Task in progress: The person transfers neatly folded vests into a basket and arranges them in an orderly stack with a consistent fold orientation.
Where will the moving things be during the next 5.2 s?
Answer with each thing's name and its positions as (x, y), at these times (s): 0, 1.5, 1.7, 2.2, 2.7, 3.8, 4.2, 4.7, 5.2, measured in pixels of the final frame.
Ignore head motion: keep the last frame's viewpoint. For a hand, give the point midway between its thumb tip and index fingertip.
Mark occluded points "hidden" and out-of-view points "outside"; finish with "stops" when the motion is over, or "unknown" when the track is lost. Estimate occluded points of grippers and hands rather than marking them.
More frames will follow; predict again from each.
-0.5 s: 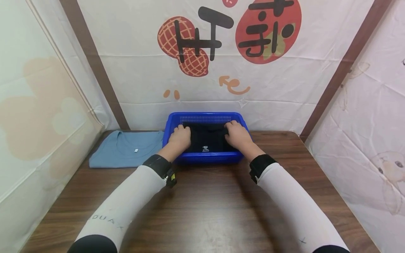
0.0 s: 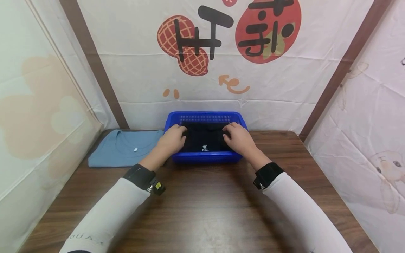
folded light blue vest: (127, 148) (127, 148) (127, 148) (127, 148) hidden (131, 154) (131, 157) (132, 162) (134, 168)
left hand: (177, 133) (116, 155) (116, 158) (116, 158) unknown
right hand: (215, 133) (171, 172) (161, 175) (145, 172) (143, 171) (146, 171) (147, 174) (147, 178) (149, 183)

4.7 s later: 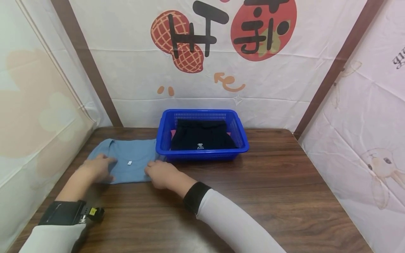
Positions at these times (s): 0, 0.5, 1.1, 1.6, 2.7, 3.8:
folded light blue vest: (125, 161) (127, 168) (130, 173) (133, 178) (133, 186) (151, 186)
left hand: (107, 169) (109, 176) (112, 181) (115, 187) (116, 197) (136, 194)
right hand: (141, 177) (143, 182) (148, 189) (153, 192) (155, 200) (173, 199)

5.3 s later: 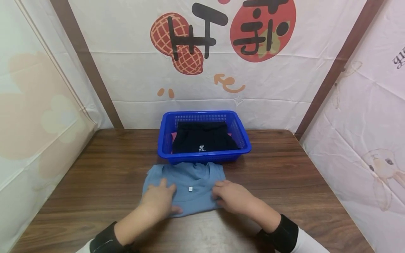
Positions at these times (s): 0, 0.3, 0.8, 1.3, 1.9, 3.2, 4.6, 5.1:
folded light blue vest: (185, 188) (191, 188) (201, 188) (202, 188) (205, 188) stops
left hand: (169, 199) (176, 199) (185, 198) (185, 198) (187, 195) (168, 185) (168, 182) (168, 180)
right hand: (208, 200) (215, 201) (224, 201) (225, 200) (225, 198) (231, 184) (232, 179) (231, 179)

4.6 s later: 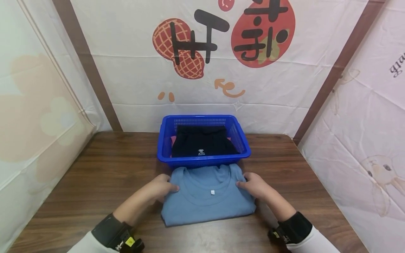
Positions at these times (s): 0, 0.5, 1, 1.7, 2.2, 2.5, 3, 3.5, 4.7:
folded light blue vest: (208, 195) (207, 194) (209, 194) (211, 193) (212, 188) (213, 185) (214, 174) (212, 165) (208, 145)
left hand: (167, 186) (168, 184) (168, 183) (168, 180) (167, 173) (167, 169) (168, 158) (168, 150) (169, 134)
right hand: (232, 183) (231, 183) (233, 183) (237, 178) (239, 174) (242, 170) (242, 161) (239, 152) (230, 138)

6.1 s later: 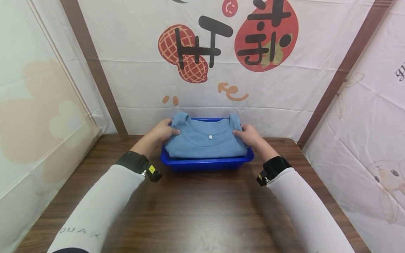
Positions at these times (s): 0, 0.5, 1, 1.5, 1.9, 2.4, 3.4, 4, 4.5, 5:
right hand: (227, 132) (226, 134) (226, 135) (225, 136) (224, 137) (223, 136) (223, 142) stops

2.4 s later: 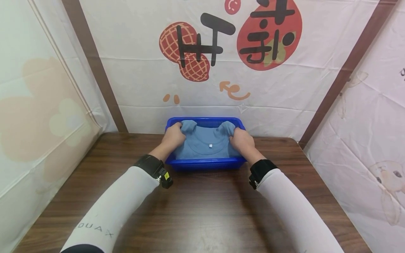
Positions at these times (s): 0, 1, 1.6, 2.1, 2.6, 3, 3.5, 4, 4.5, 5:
left hand: (173, 129) (173, 131) (172, 131) (171, 131) (170, 132) (171, 130) (175, 131) (176, 132) (176, 136) (177, 140)

